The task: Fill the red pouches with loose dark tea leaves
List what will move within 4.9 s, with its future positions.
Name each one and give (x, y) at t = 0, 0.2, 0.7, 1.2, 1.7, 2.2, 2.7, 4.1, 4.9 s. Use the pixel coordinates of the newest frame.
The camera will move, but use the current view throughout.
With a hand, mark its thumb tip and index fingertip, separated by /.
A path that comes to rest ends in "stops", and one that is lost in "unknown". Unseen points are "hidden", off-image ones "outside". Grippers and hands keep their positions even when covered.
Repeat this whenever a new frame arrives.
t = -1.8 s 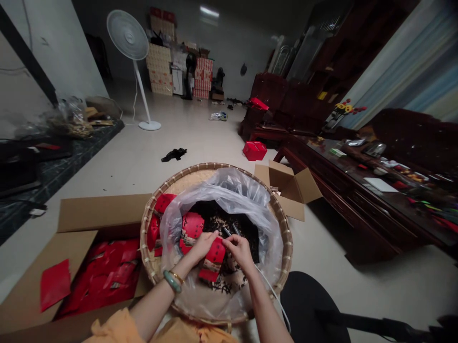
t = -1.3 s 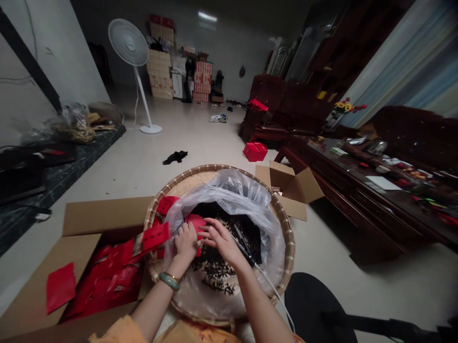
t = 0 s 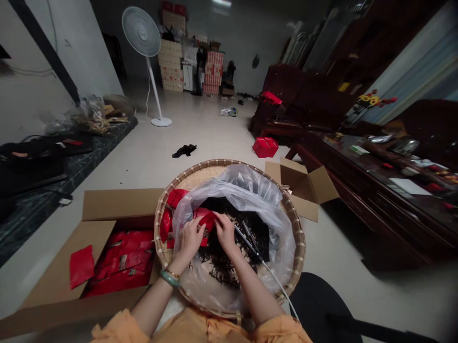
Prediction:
red tea pouch: (206, 224) (209, 224) (218, 236) (222, 240) (222, 246) (216, 233) (211, 228) (219, 233) (221, 233)
left hand: (203, 224)/(204, 217) (205, 223)/(207, 220) (217, 230)/(220, 227) (219, 229)/(222, 230) (218, 238)/(220, 230) (215, 239)/(217, 224) (214, 234)/(210, 218) (221, 241)/(220, 225) (228, 240)/(223, 223)
right hand: (217, 220)/(212, 212) (219, 220)/(216, 209) (226, 225)/(227, 227) (223, 241)/(220, 237) (229, 244)/(221, 241) (242, 237)/(235, 233) (217, 257)/(222, 231) (249, 221)/(245, 219) (250, 221)/(232, 222)

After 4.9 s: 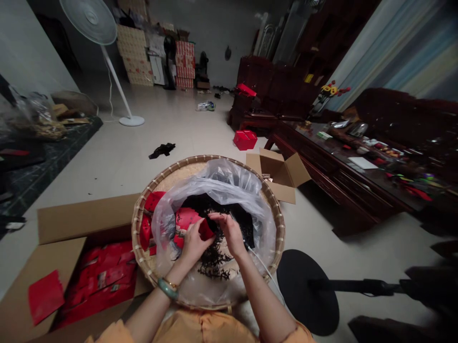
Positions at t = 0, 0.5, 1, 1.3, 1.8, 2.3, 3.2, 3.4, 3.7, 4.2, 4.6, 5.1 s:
red tea pouch: (205, 231) (194, 226) (196, 226) (197, 229) (201, 229) (203, 231) (208, 249) (208, 248) (207, 235) (206, 239) (213, 245) (215, 251)
pinch of dark tea leaves: hidden hidden (218, 241) (220, 237) (209, 219) hidden hidden hidden hidden hidden hidden hidden
left hand: (213, 236)/(206, 220) (202, 227)/(192, 213) (202, 229)/(193, 215) (204, 230)/(197, 216) (208, 231)/(202, 216) (208, 232)/(202, 216) (210, 229)/(207, 232) (213, 232)/(211, 229) (213, 239)/(213, 230) (210, 243)/(211, 241) (221, 249)/(220, 238) (215, 267)/(219, 253)
right hand: (229, 214)/(212, 218) (215, 257)/(218, 237) (220, 246)/(215, 243) (220, 240)/(218, 238) (216, 223)/(210, 219) (215, 228)/(213, 229) (215, 230)/(216, 233) (215, 229)/(216, 233) (216, 238)/(213, 229) (206, 245)/(205, 242) (216, 227)/(216, 226) (212, 224)/(224, 233)

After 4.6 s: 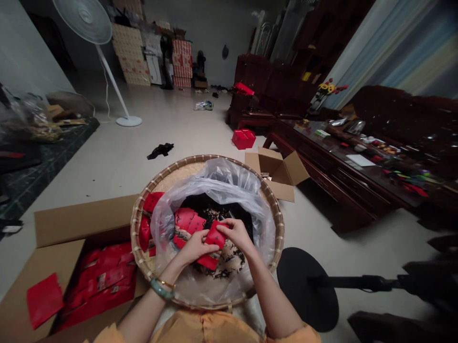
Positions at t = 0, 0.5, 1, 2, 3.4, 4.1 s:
left hand: (220, 248)/(219, 238) (215, 266)/(218, 253) (216, 236)/(216, 233) (216, 241)/(216, 236) (209, 221)/(213, 222) (209, 221)/(212, 222)
right hand: (215, 226)/(215, 225) (212, 223)/(224, 233) (222, 219)/(225, 217) (221, 233)/(220, 225) stops

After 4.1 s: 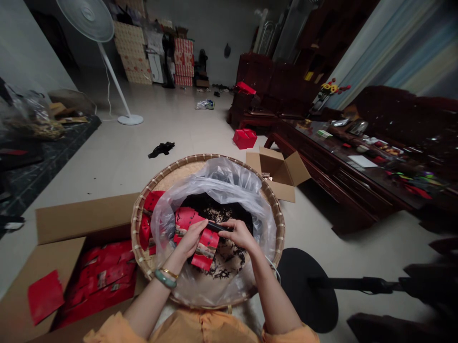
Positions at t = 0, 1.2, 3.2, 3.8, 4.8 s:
red tea pouch: (205, 249) (208, 243) (139, 251) (107, 279) (107, 279)
red tea pouch: (186, 222) (186, 222) (186, 222) (197, 228) (198, 236)
black corded heat sealer: (219, 228) (220, 225) (234, 231) stops
left hand: (209, 220)/(213, 222) (217, 237)/(219, 230) (192, 233)/(190, 227) (196, 225)/(195, 222) (198, 225)/(200, 223)
right hand: (218, 234)/(217, 226) (223, 230)/(222, 223) (192, 222)/(189, 211) (207, 223)/(204, 210) (204, 223)/(202, 218)

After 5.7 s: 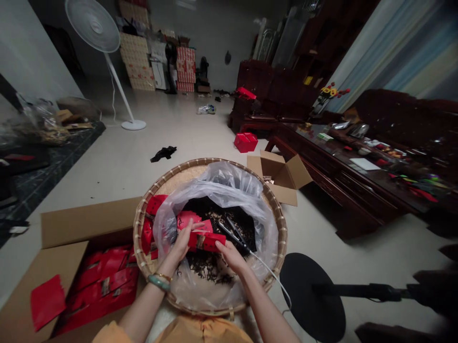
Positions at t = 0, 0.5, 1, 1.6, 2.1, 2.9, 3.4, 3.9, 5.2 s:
red tea pouch: (206, 241) (213, 249) (210, 239) (201, 225) (194, 223) stops
left hand: (195, 221)/(205, 224) (204, 228)/(206, 219) (208, 246)/(214, 229) (207, 231)/(199, 217) (202, 228)/(195, 217) stops
right hand: (217, 241)/(208, 238) (221, 247)/(213, 248) (222, 229)/(211, 236) (223, 230)/(224, 217) (200, 214)/(206, 199) (211, 230)/(210, 219) (217, 250)/(218, 224) (227, 235)/(222, 223) (218, 230)/(218, 217)

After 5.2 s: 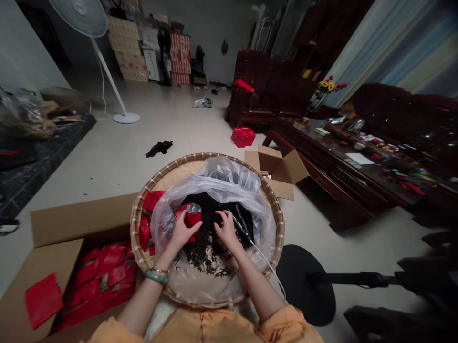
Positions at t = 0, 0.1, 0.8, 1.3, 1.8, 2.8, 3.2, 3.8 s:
red tea pouch: (193, 218) (192, 218) (195, 218) (198, 221) (206, 226) (213, 227) stops
handful of dark tea leaves: hidden hidden (221, 222) (223, 221) (230, 218) (227, 219) hidden hidden
left hand: (201, 221)/(193, 211) (201, 221)/(193, 211) (202, 223)/(194, 211) (203, 226)/(195, 211) (210, 233)/(205, 217) (215, 235)/(215, 217) (216, 234)/(213, 216) (218, 231)/(213, 215)
right hand: (216, 225)/(216, 212) (211, 229)/(217, 210) (217, 224)/(219, 216) (230, 213)/(223, 212) (237, 209)/(234, 210) (240, 205)/(228, 216) (238, 205)/(226, 214) (235, 206)/(226, 214)

